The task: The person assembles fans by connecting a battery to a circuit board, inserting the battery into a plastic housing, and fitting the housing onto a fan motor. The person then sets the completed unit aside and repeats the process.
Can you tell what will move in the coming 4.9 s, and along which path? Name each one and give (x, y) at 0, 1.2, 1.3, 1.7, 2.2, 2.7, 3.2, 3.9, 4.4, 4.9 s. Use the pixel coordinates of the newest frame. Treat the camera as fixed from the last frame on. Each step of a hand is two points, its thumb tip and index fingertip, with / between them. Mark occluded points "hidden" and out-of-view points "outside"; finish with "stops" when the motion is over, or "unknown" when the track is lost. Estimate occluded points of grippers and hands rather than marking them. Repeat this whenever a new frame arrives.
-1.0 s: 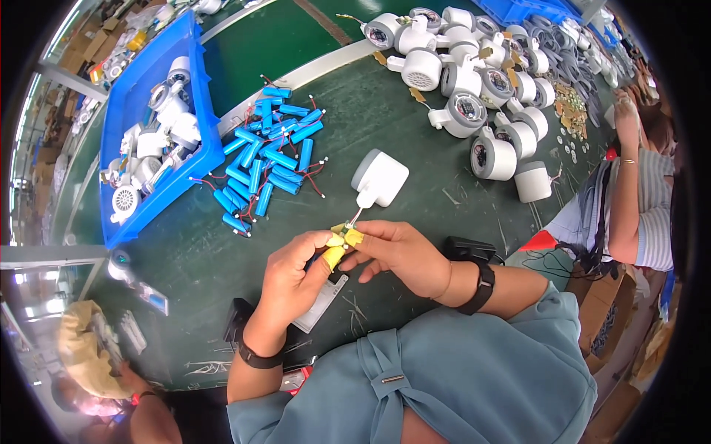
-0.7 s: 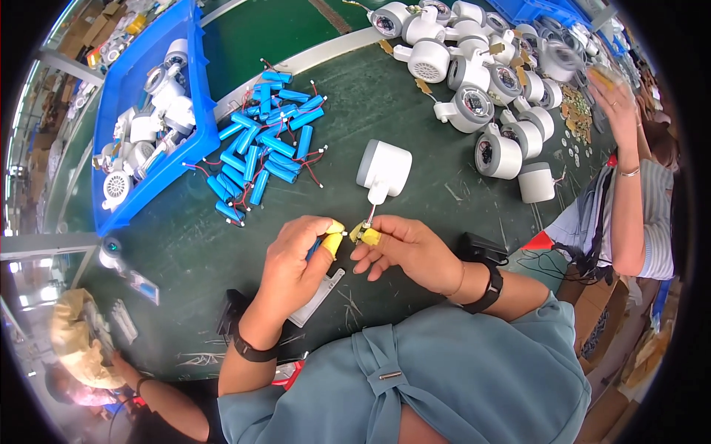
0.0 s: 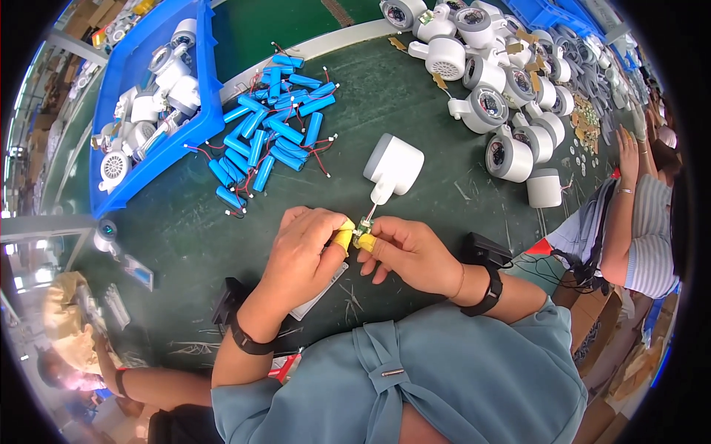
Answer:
white fan motor head with grey rim: (394, 165) (394, 165) (394, 165) (394, 165) (394, 165) (394, 165) (394, 165) (394, 165) (390, 203) (383, 245)
small green circuit board: (363, 228) (368, 230) (368, 229) (361, 231) (360, 228) (370, 236) hidden hidden (367, 267) hidden
blue battery with wire lead: hidden hidden hidden hidden hidden (310, 248) (304, 255) (316, 293) (319, 291) hidden
white plastic handle housing: (318, 293) (318, 293) (318, 293) (318, 293) (318, 293) (318, 293) (305, 300) (319, 292) (330, 286) (305, 294)
left hand: (336, 242)/(344, 222) (346, 248)/(356, 230) (343, 248)/(355, 230) (341, 247)/(349, 223) (339, 243)/(348, 221) (298, 256)/(287, 212) (287, 327)/(272, 294) (317, 311)/(282, 269) (317, 311)/(291, 272) (364, 304)/(354, 271)
right hand: (367, 244)/(362, 249) (372, 245)/(365, 247) (371, 243)/(364, 244) (364, 250)/(362, 234) (367, 246)/(362, 233) (407, 221)/(413, 184) (334, 270)/(310, 251) (344, 289)/(332, 287) (394, 226)/(379, 169) (398, 281)/(384, 205)

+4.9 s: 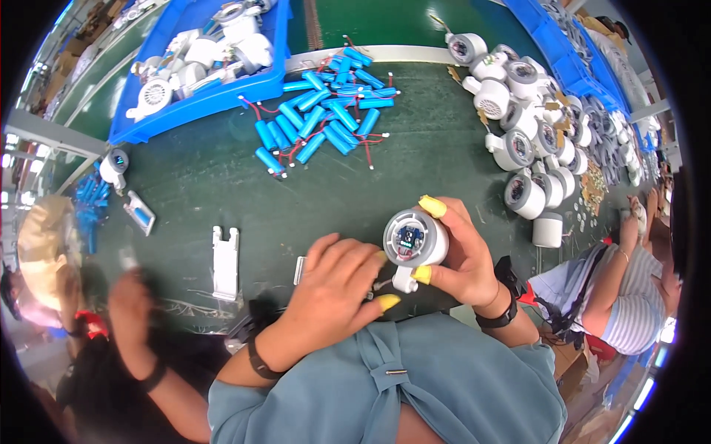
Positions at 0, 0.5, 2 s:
white fan motor head with grey rim: (416, 240) (214, 238) (195, 194)
white plastic handle housing: (322, 273) hidden (168, 209)
white plastic handle housing: (226, 264) hidden (318, 247)
small bunch of blue batteries: (340, 137) (340, 137) (374, 174)
left hand: (375, 296)/(377, 260) (181, 260)/(183, 239) (311, 281)/(319, 254)
right hand: (417, 279)/(425, 205) (387, 272)/(373, 230) (390, 196)/(392, 181)

